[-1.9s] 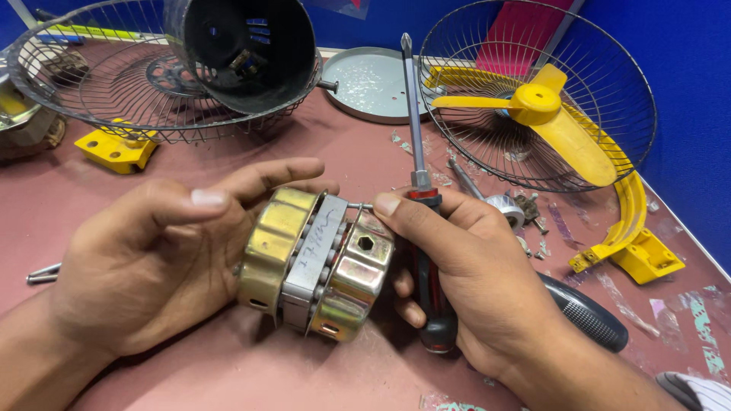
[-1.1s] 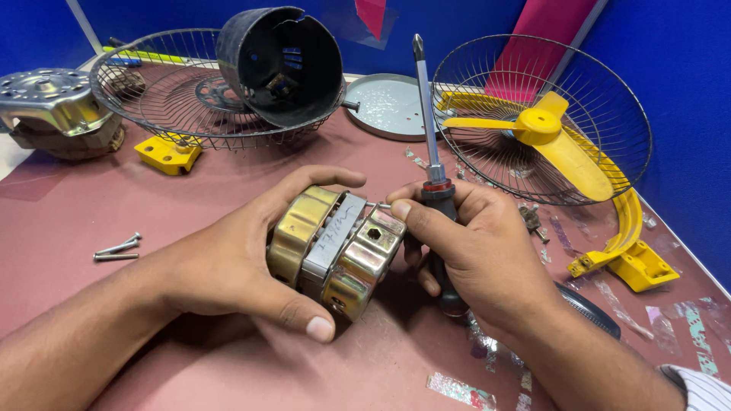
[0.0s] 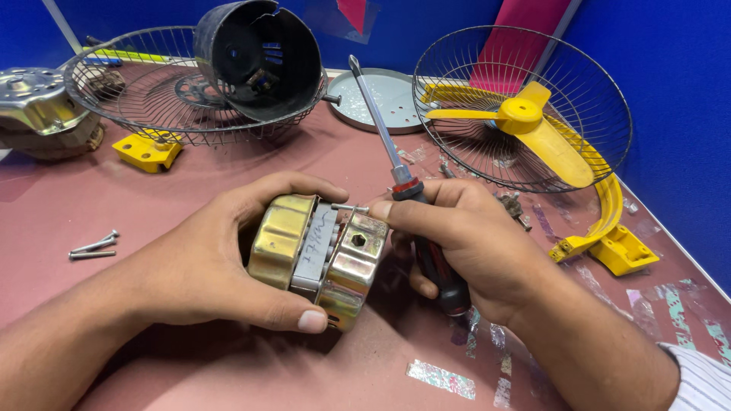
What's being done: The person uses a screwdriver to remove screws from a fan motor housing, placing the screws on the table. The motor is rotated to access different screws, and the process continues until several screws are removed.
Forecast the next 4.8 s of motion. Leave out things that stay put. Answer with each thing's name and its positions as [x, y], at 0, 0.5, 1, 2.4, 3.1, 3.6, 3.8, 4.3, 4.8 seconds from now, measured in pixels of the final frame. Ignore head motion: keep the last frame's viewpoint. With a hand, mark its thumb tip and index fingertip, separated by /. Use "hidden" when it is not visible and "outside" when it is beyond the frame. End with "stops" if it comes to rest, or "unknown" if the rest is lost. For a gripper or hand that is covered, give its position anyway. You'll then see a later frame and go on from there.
screwdriver with black and red handle: [408, 190] [407, 191] [406, 193] [435, 179] [425, 169] [434, 164] [432, 164] [421, 172] [410, 207]
long silver screw: [349, 208] [358, 210] [346, 208] [376, 220] [326, 198] [103, 230] [96, 238] [90, 248] [81, 265]
left hand: [314, 324]/[342, 205] [336, 221]/[342, 211] [349, 267]/[347, 199] [346, 269]/[355, 205] [282, 211]/[289, 185] [60, 239]/[65, 214] [62, 251]/[72, 218] [197, 286]/[222, 93] [296, 344]/[322, 176]
right hand: [382, 208]/[381, 230] [380, 205]/[383, 231] [375, 206]/[382, 233] [405, 227]/[416, 229] [386, 198]/[367, 202] [397, 179]/[391, 204] [395, 181]/[392, 203] [395, 240]/[373, 188] [391, 294]/[374, 206]

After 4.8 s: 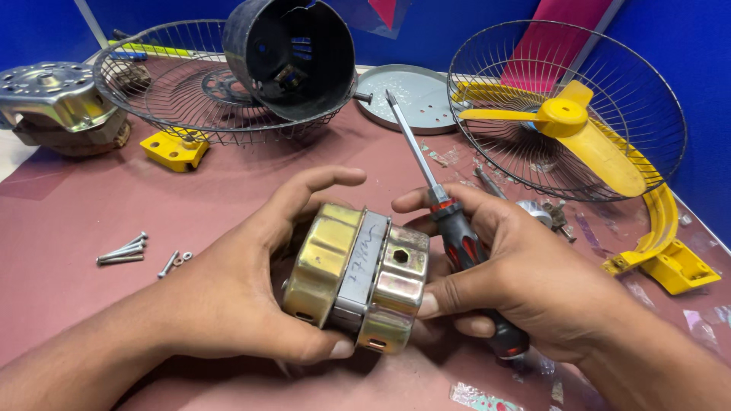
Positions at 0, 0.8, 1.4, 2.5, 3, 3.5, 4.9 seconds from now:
brass and silver fan motor with handwritten label: [358, 277] [362, 279] [349, 280] [331, 293] [317, 61] [324, 62] [325, 231]
screwdriver with black and red handle: [448, 213] [438, 232] [437, 242] [415, 254] [410, 53] [441, 65] [439, 207]
left hand: [333, 355]/[360, 180] [369, 368]/[381, 213] [370, 374]/[365, 213] [342, 356]/[325, 203] [347, 105]/outside [351, 130]/outside [355, 320]/[339, 154]
right hand: [427, 304]/[408, 211] [413, 300]/[388, 232] [413, 297]/[395, 248] [381, 300]/[359, 248] [379, 76]/[362, 68] [420, 97]/[400, 94] [402, 251]/[380, 215]

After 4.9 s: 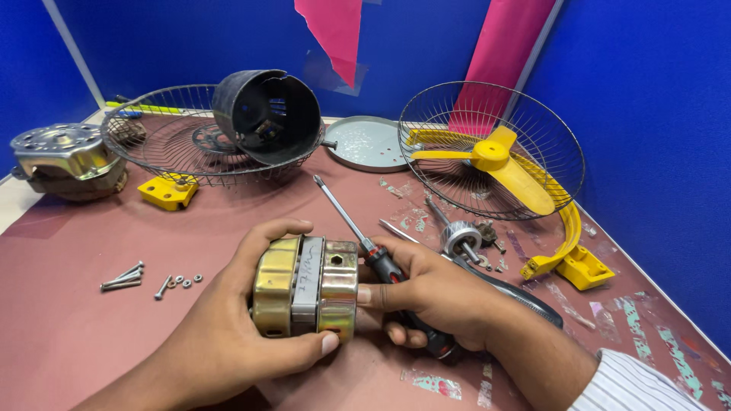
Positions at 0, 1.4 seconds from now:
left hand: [325, 347]/[312, 233] [285, 357]/[318, 228]
right hand: [358, 297]/[344, 270] [356, 284]/[342, 252]

